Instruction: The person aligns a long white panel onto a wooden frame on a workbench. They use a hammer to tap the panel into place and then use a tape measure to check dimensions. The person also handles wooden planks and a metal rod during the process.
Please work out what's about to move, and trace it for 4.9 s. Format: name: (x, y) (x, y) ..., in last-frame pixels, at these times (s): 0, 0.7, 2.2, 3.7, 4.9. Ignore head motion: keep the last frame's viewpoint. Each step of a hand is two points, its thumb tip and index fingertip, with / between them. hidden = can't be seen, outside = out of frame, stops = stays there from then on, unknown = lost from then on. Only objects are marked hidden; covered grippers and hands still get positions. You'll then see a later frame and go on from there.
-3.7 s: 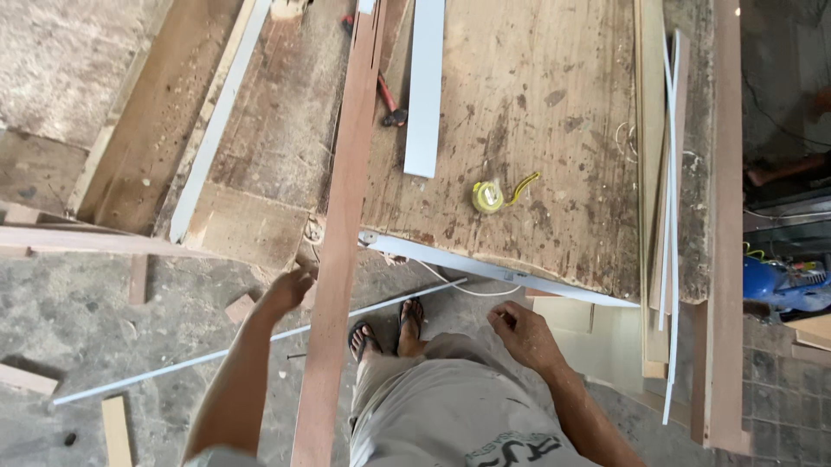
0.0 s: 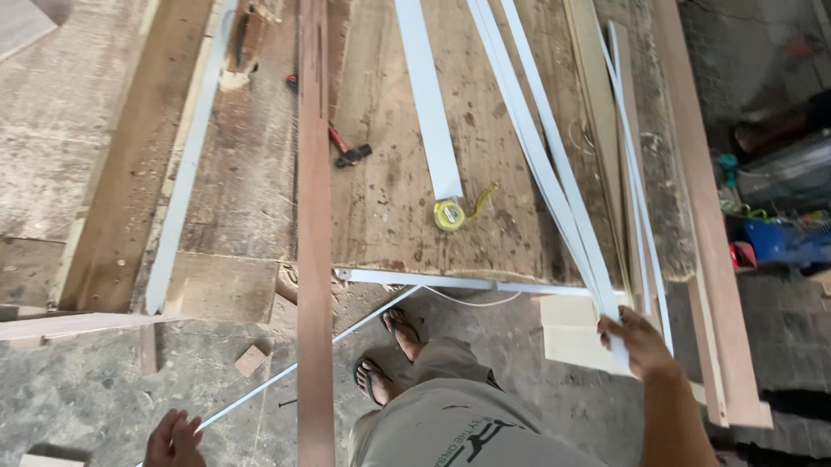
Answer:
hammer with red and black handle: (339, 140) (339, 140) (339, 140) (296, 193) (356, 192)
long reddish wooden plank: (314, 221) (325, 248) (320, 125) stops
bunch of thin white strips: (548, 175) (575, 271) (372, 248) stops
T-shaped wooden frame with white side: (143, 169) (143, 169) (143, 169) (143, 169) (153, 114)
left hand: (180, 426)/(175, 419) (330, 394)/(284, 386) (297, 423)/(295, 415) (148, 378)/(117, 356) (123, 298)/(122, 267)
right hand: (601, 323)/(605, 334) (571, 431)/(570, 434) (545, 388)/(548, 367) (302, 248)/(296, 232) (337, 191)/(339, 182)

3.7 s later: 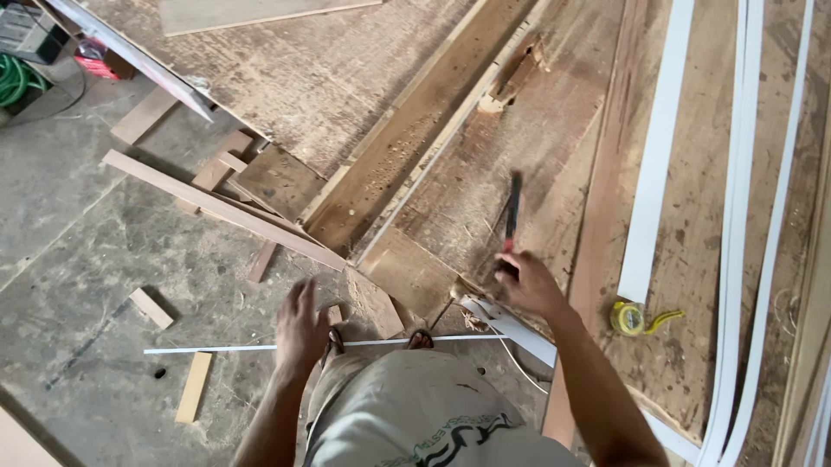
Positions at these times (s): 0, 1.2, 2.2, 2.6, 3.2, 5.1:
hammer with red and black handle: (510, 231) (573, 262) (339, 214) (321, 214) (327, 195) (406, 32)
T-shaped wooden frame with white side: (422, 130) (426, 108) (236, 151) (245, 164) (253, 155) hidden
left hand: (324, 314)/(313, 284) (337, 241)/(357, 219) (63, 291)/(63, 248) (55, 324)/(55, 274) (35, 337)/(31, 282) unknown
right hand: (499, 282)/(497, 264) (569, 257)/(571, 248) (353, 246)/(363, 248) (332, 243)/(344, 244) (343, 221)/(346, 231) (402, 67)/(402, 84)

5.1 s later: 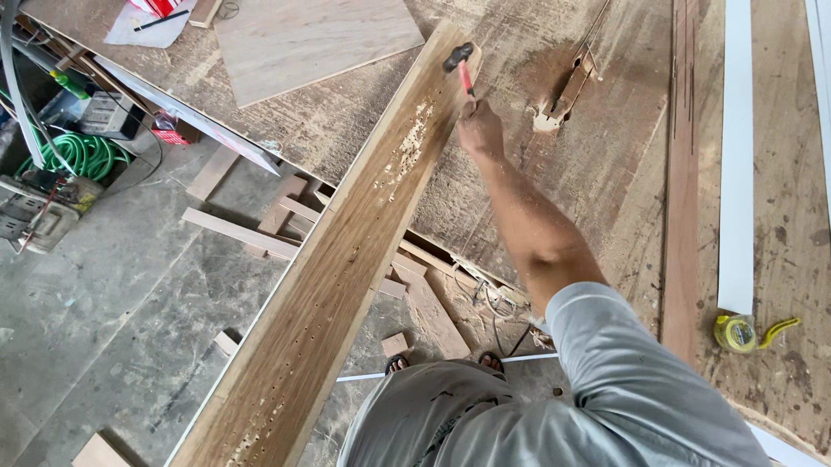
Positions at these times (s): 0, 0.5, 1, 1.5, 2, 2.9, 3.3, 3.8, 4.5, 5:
hammer with red and black handle: (466, 79) (476, 101) (663, 316) (715, 426) (530, 256) (546, 260) (556, 267) stops
yellow tape measure: (735, 333) (735, 333) (735, 333) (735, 333) (735, 333) (735, 333) (741, 335) (658, 274) (669, 223) (656, 134)
long reddish wooden plank: (682, 195) (682, 195) (682, 195) (676, 292) (532, 188) (500, 174) (479, 203) (510, 196) (495, 183) (497, 171)
T-shaped wooden frame with white side: hidden hidden (370, 146) (447, 162) (440, 160) (444, 156) (444, 156) (444, 156) (444, 156) (451, 153)
right hand: (466, 113)/(465, 127) (472, 128)/(482, 144) (654, 337)/(665, 333) (675, 433)/(684, 430) (493, 278)/(508, 280) (588, 289)/(597, 270) (718, 344)/(748, 325) (657, 281)/(644, 251) (650, 239)/(650, 213) (635, 138)/(642, 129)

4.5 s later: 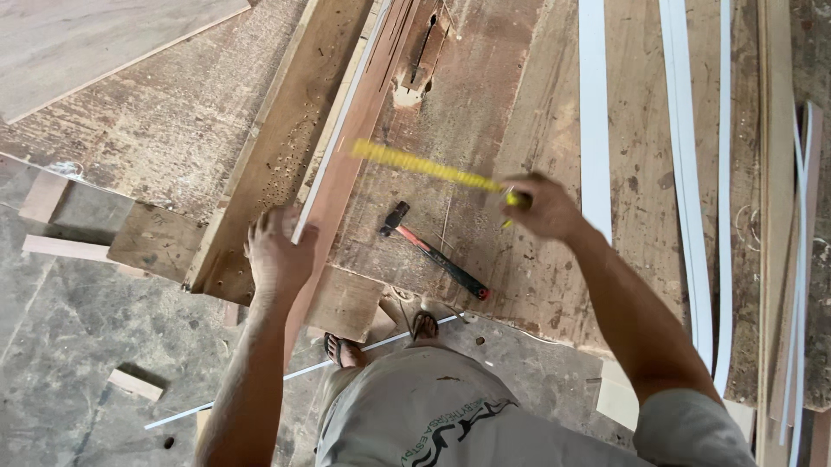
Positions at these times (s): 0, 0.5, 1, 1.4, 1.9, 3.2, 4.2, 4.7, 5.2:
hammer with red and black handle: (430, 250) (430, 250) (430, 250) (430, 250) (430, 250) (430, 250) (430, 250) (398, 236) (315, 179)
yellow tape measure: (517, 198) (505, 95) (502, 94) (511, 98) (516, 95) (519, 97) (528, 188) stops
long reddish wooden plank: (336, 182) (346, 161) (341, 164) (346, 175) (349, 170) (352, 178) (347, 181) (337, 210) (333, 218)
T-shaped wooden frame with white side: (288, 145) (294, 144) (291, 152) (296, 160) (297, 157) (301, 162) (278, 196) (287, 178) (294, 179)
left hand: (316, 234)/(296, 221) (338, 239)/(315, 214) (339, 239)/(314, 218) (345, 252)/(318, 231) (349, 249)/(324, 228) (352, 244)/(329, 223) (354, 250)/(333, 221) (319, 265)/(272, 242) (320, 266)/(274, 240)
right hand: (501, 218)/(500, 189) (487, 101)/(494, 90) (488, 100)/(493, 85) (496, 104)/(501, 89) (501, 101)/(505, 88) (503, 103)/(506, 89) (482, 226)/(504, 211) (416, 268)/(431, 270) (348, 217)/(334, 194)

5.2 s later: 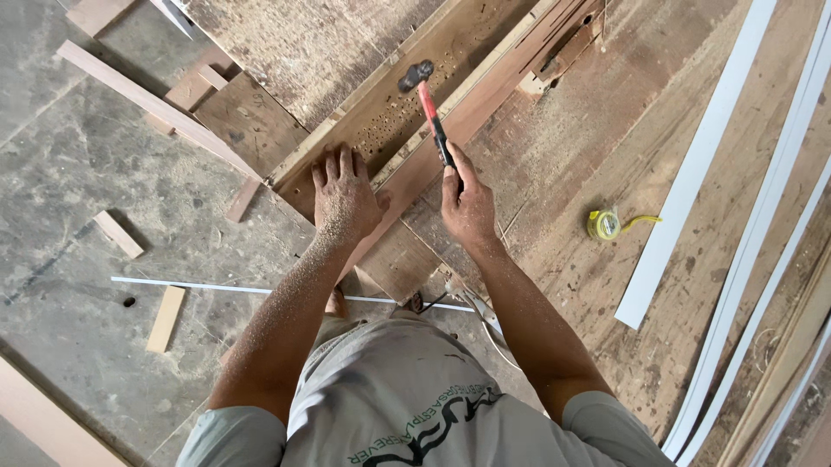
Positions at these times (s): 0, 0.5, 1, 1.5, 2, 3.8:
hammer with red and black handle: (434, 122) (416, 126) (518, 2) (510, 9) (438, 60) (438, 60)
long reddish wooden plank: (422, 166) (442, 145) (455, 130) (450, 128) (487, 107) (417, 194)
wide white panel strip: (693, 162) (693, 162) (693, 162) (693, 162) (693, 162) (497, 235)
T-shaped wooden frame with white side: (396, 110) (416, 86) (422, 80) (415, 80) (415, 71) (415, 71)
left hand: (388, 206)/(356, 161) (390, 202)/(359, 162) (389, 202)/(359, 161) (389, 201)/(358, 162) (394, 202)/(359, 161) (262, 411)/(250, 375)
right hand: (451, 174)/(449, 145) (440, 176)/(432, 147) (520, 57)/(524, 28) (520, 70)/(518, 51) (460, 156)/(461, 132) (450, 290)/(431, 288)

